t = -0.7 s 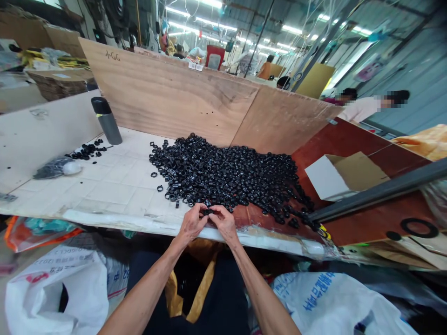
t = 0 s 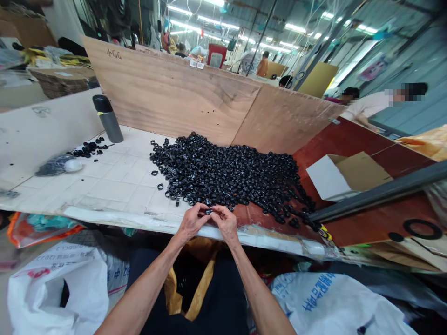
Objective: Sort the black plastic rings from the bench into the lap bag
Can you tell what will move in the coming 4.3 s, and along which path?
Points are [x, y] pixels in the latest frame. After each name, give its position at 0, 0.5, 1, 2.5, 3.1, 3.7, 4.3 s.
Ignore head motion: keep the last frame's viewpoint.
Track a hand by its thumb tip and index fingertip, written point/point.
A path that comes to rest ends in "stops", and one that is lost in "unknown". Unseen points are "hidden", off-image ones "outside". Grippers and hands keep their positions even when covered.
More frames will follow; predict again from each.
right hand: [212, 213]/[212, 209] [213, 213]/[211, 211] [217, 211]/[213, 221] [215, 212]/[214, 210] [214, 214]/[212, 208] [215, 213]/[214, 223] [214, 215]/[212, 220]

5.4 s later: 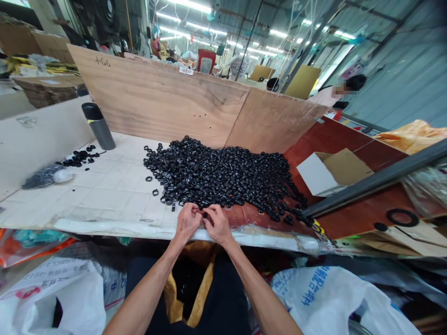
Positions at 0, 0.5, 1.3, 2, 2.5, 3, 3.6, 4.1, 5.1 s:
left hand: [198, 212]/[200, 209] [202, 212]/[204, 210] [198, 211]/[202, 206] [207, 218]/[206, 210] [208, 218]/[210, 214] stops

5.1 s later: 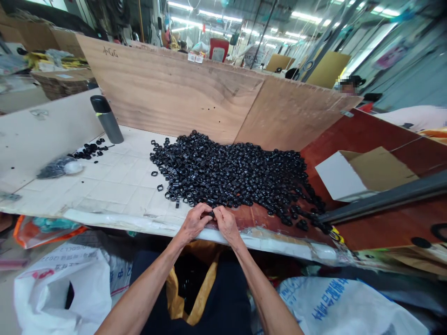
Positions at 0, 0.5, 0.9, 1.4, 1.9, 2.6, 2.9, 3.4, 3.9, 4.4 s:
left hand: [209, 217]/[213, 213] [210, 216]/[213, 212] [210, 216]/[215, 212] [210, 217]/[214, 212] [209, 216]/[212, 211] [177, 211]/[177, 204] [197, 209]/[201, 206] [207, 221]/[208, 216] [201, 218]/[205, 212] [202, 219]/[203, 212]
right hand: [216, 210]/[213, 216] [215, 213]/[212, 212] [215, 212]/[213, 207] [217, 213]/[216, 225] [212, 217]/[213, 219] [220, 214]/[219, 207] [216, 213]/[216, 211] [218, 216]/[220, 213] [211, 217]/[214, 216] [210, 211]/[211, 206]

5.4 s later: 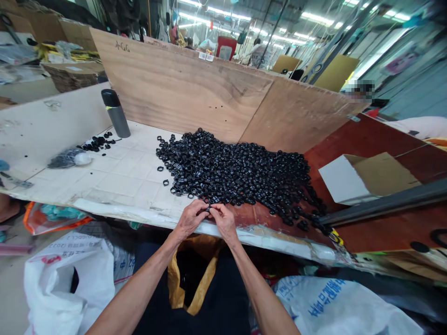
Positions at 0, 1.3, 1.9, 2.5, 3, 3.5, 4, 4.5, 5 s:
small bunch of black plastic rings: [208, 208] [208, 209] [208, 209] [207, 209] [206, 208] [207, 209] [207, 207] [206, 223] hidden
left hand: [208, 211]/[211, 207] [208, 211]/[211, 208] [207, 210]/[211, 207] [207, 212]/[211, 209] [207, 212]/[210, 209] [208, 211]/[210, 208] [205, 211]/[209, 207] [206, 227]/[211, 224] [210, 207]/[211, 204]
right hand: [211, 209]/[210, 208] [211, 208]/[209, 208] [210, 211]/[209, 208] [211, 209]/[210, 206] [209, 207]/[211, 216] [210, 210]/[213, 221] [211, 211]/[211, 218] [209, 220]/[209, 222] [218, 207]/[218, 203]

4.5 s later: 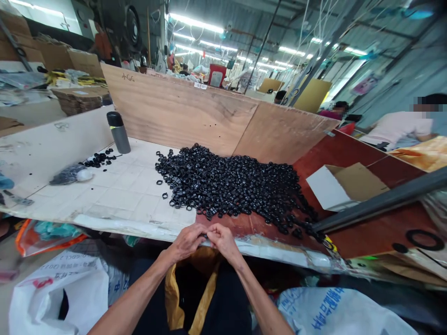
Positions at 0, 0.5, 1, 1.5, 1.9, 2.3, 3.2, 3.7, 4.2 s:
left hand: [205, 238]/[210, 235] [209, 218]/[210, 216] [207, 220]/[211, 214] [211, 221]/[214, 215] [211, 222]/[214, 217] [213, 222]/[214, 217] [207, 225]/[210, 219] [211, 223]/[214, 218] [211, 222]/[212, 216]
right hand: [208, 231]/[208, 233] [217, 218]/[217, 214] [217, 219]/[214, 215] [215, 221]/[215, 218] [215, 221]/[215, 219] [215, 220]/[214, 219] [212, 224]/[208, 221] [217, 216]/[214, 227] [216, 221]/[214, 223]

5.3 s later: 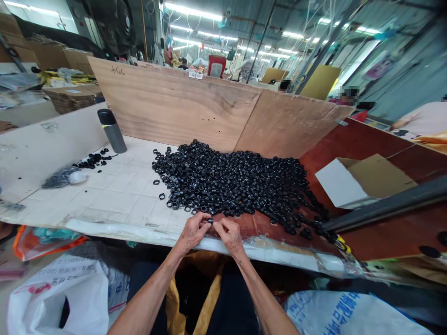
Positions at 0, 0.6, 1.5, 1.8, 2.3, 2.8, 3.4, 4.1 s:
small bunch of black plastic rings: [210, 221] [204, 239] hidden hidden hidden hidden hidden hidden
left hand: [210, 224]/[211, 218] [203, 246]/[210, 239] [206, 224]/[207, 217] [206, 223]/[209, 215] [209, 224]/[211, 219] stops
right hand: [215, 223]/[215, 231] [211, 230]/[215, 242] [217, 219]/[220, 212] [216, 223]/[215, 216] [212, 222]/[213, 217] [212, 222]/[211, 217] [212, 221]/[209, 221] [211, 220]/[209, 224]

